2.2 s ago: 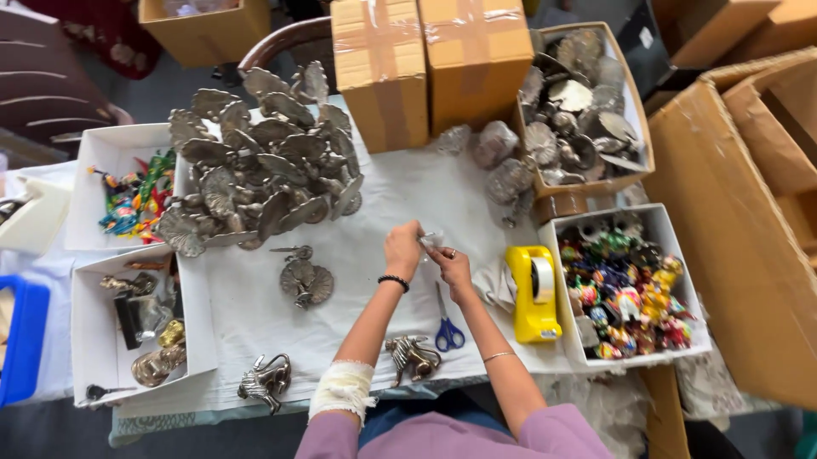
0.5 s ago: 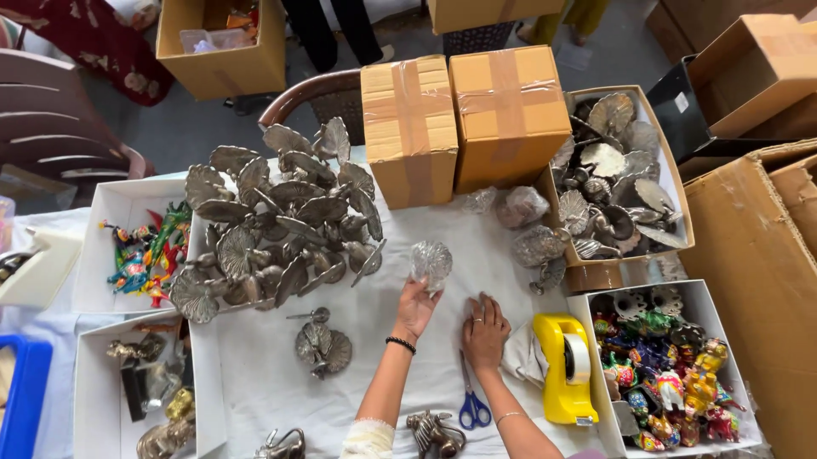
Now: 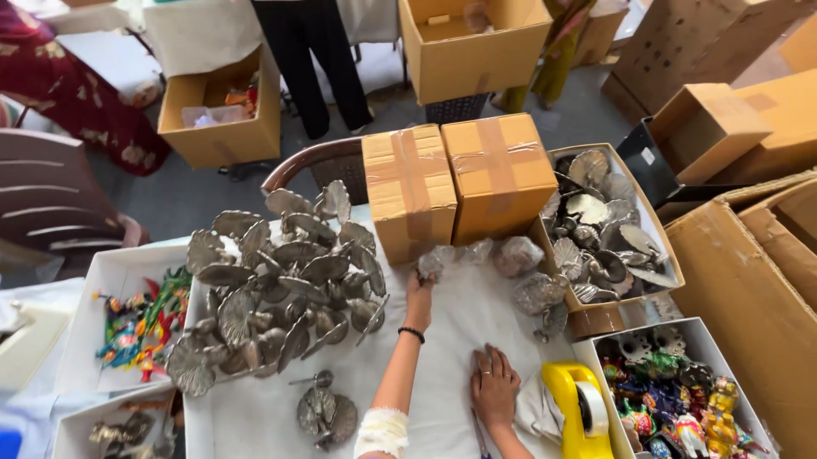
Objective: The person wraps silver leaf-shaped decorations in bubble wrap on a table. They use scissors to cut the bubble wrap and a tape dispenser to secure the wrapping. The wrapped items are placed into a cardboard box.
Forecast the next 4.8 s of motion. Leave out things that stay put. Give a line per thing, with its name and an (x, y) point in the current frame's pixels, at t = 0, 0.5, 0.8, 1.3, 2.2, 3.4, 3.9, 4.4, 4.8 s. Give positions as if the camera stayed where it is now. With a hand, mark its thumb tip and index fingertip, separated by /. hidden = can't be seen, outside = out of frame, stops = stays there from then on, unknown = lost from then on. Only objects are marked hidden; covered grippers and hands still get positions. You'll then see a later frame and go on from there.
small bubble-wrapped silver decoration: (434, 263) (442, 258) (444, 265) (454, 275) stops
silver fan-tailed peacock decoration: (327, 416) (327, 416) (327, 416) (327, 416) (337, 425) (378, 426) stops
clear bubble wrap sheet: hidden hidden hidden hidden hidden outside (603, 438) (494, 424) (469, 449)
left hand: (433, 273)/(430, 262) (436, 265)/(433, 261) (439, 273)/(430, 262) (440, 321)/(434, 302) (336, 456)/(347, 438) (451, 447)/(456, 430) outside/(597, 450) (438, 449)/(438, 420) outside/(449, 452)
right hand: (477, 371)/(479, 349) (478, 370)/(479, 349) (479, 372)/(480, 352) (480, 379)/(482, 355) (506, 411)/(507, 394) outside outside (543, 402)/(535, 400) (497, 390)/(489, 385)

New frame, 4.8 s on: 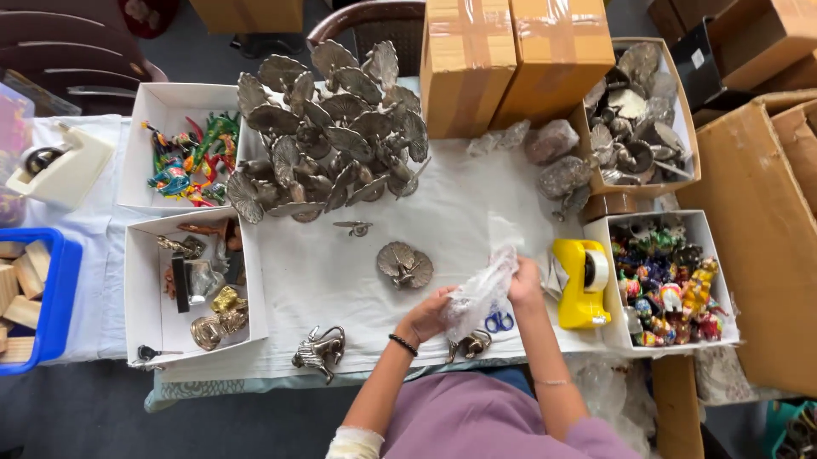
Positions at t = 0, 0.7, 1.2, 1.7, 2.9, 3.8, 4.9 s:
clear bubble wrap sheet: (481, 293) (458, 268) (449, 259) (476, 240) (498, 240) (526, 251) (472, 241)
left hand: (451, 292)/(469, 286) (426, 271)/(453, 259) (434, 278)/(454, 271) (452, 259)/(459, 260) (442, 242)/(448, 241) (455, 270)/(452, 263) (485, 295)/(468, 255)
right hand: (508, 256)/(501, 252) (494, 231)/(489, 233) (465, 277)/(467, 266) (491, 278)/(490, 272) (573, 251)/(573, 245) (622, 275)/(619, 265) (509, 264)/(509, 262)

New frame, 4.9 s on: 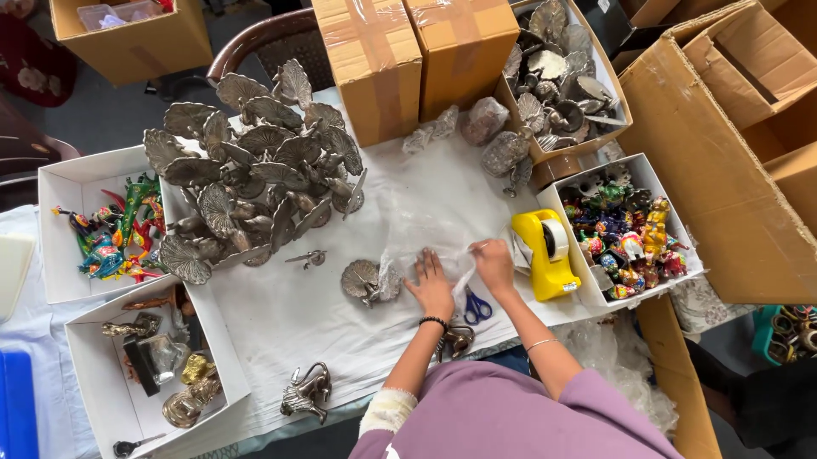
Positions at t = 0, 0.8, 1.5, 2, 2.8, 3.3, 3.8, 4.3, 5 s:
clear bubble wrap sheet: (431, 236) (437, 248) (430, 245) (440, 242) (428, 241) (416, 243) stops
blue-handled scissors: (474, 302) (474, 302) (474, 302) (474, 302) (474, 302) (481, 299) (487, 292) (484, 276) (477, 255)
left hand: (457, 284)/(431, 250) (458, 293)/(446, 265) (445, 262)/(446, 255) (418, 240)/(412, 234) (439, 265)/(430, 242) (450, 274)/(446, 258) (448, 272)/(449, 267) stops
right hand: (471, 250)/(471, 247) (490, 209)/(489, 195) (472, 229)/(461, 225) (458, 264)/(458, 236) (508, 238)/(505, 234) (484, 318)/(489, 298) (490, 291)/(478, 298) (486, 276)/(476, 286) (474, 254)/(470, 262)

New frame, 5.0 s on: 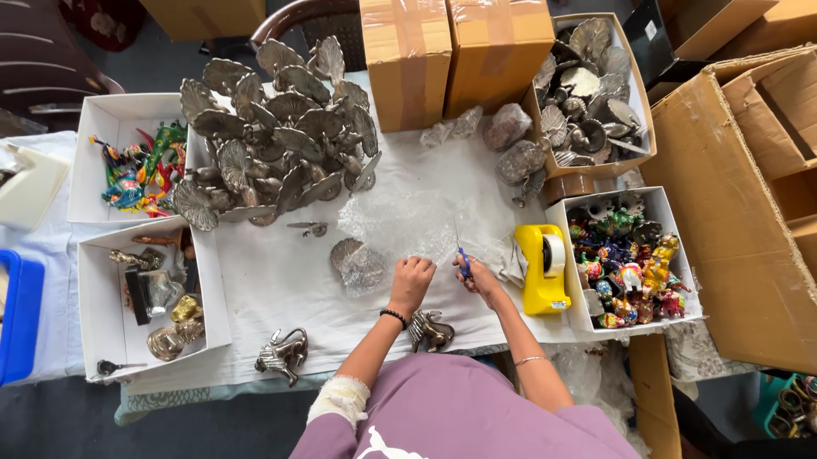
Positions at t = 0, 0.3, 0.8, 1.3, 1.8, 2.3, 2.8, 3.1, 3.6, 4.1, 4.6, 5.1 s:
clear bubble wrap sheet: (408, 232) (406, 233) (406, 233) (402, 233) (403, 234) (403, 238) (404, 238) (404, 253) (394, 277) (411, 288) (389, 278) (424, 278)
blue-handled scissors: (462, 259) (459, 253) (464, 258) (467, 272) (464, 273) (459, 257) (477, 289) (486, 304) (506, 310) (440, 263) (435, 264) (435, 275)
left hand: (428, 274)/(433, 266) (427, 274)/(431, 267) (423, 280)/(426, 263) (435, 273)/(433, 242) (433, 272)/(433, 244) (434, 276)/(439, 251) (436, 281)/(439, 252) (436, 283)/(438, 252) (462, 293)/(467, 288) (464, 333)/(465, 324) (375, 333)/(385, 331) (439, 361)/(448, 365)
right hand: (459, 257)/(454, 265) (455, 250)/(451, 260) (455, 262)/(456, 269) (462, 272)/(457, 283) (459, 274)/(454, 282) (451, 262)/(454, 272) (471, 295)/(479, 298) (487, 315)/(501, 319) (508, 322)/(519, 323) (433, 285)/(440, 266) (435, 284)/(440, 260) (441, 288)/(433, 266)

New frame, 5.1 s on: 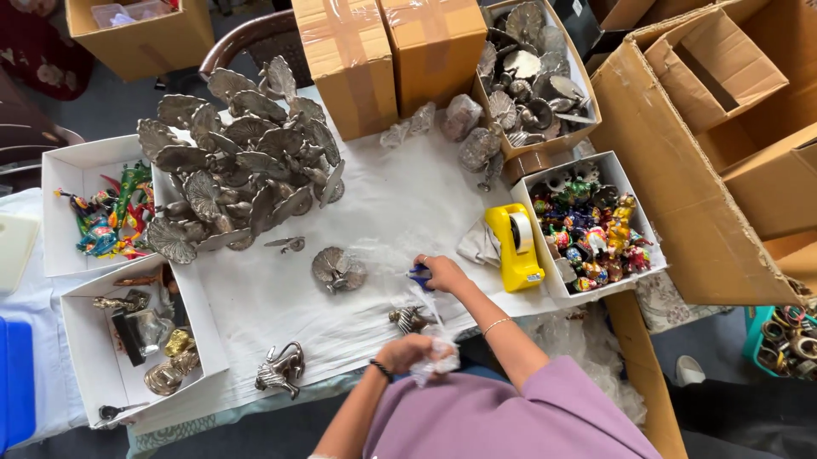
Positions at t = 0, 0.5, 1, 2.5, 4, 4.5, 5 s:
clear bubble wrap sheet: (406, 278) (413, 276) (344, 218) (329, 249) (325, 230) (348, 216) (389, 230)
blue-handled scissors: (417, 273) (419, 276) (468, 269) (412, 280) hidden hidden (574, 337)
left hand: (432, 357)/(442, 359) (446, 336)/(453, 341) (356, 284)/(368, 278) (375, 289)/(365, 283) (320, 245)/(312, 230) (395, 231)/(381, 209) (432, 247)/(431, 223)
right hand: (427, 284)/(416, 264) (429, 282)/(417, 267) (457, 266)/(454, 272) (422, 287)/(424, 274) (513, 340)/(525, 344) unknown

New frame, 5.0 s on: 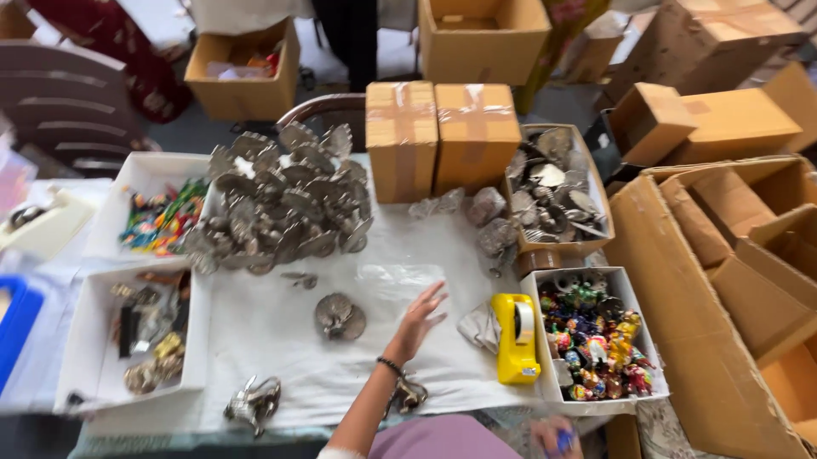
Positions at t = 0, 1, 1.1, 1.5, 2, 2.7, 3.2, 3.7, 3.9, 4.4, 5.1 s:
clear bubble wrap sheet: (400, 280) (379, 250) (379, 250) (329, 285) (318, 339) (282, 412) (327, 360) (412, 291) (416, 282) (401, 277) (417, 284)
blue-handled scissors: (563, 440) (469, 310) (467, 316) (459, 356) (471, 350) (443, 320) (411, 334) (456, 275) (474, 266) (464, 349) (436, 353)
left hand: (436, 303)/(440, 282) (390, 343)/(379, 328) (388, 344)/(383, 325) (393, 298)/(383, 270) (372, 304)/(379, 288) (327, 355)/(298, 340) (362, 334)/(372, 310) (412, 327)/(413, 303) (419, 327)/(409, 298) (426, 320)/(422, 311) (399, 337)/(428, 305)
right hand: (538, 415)/(539, 402) (456, 318)/(469, 305) (453, 325)/(464, 311) (451, 369)/(458, 350) (454, 354)/(463, 341) (429, 334)/(436, 321) (402, 351)/(403, 328) (444, 289)/(458, 274) (465, 275)/(482, 262) (449, 350)/(460, 344) (425, 360)/(440, 375)

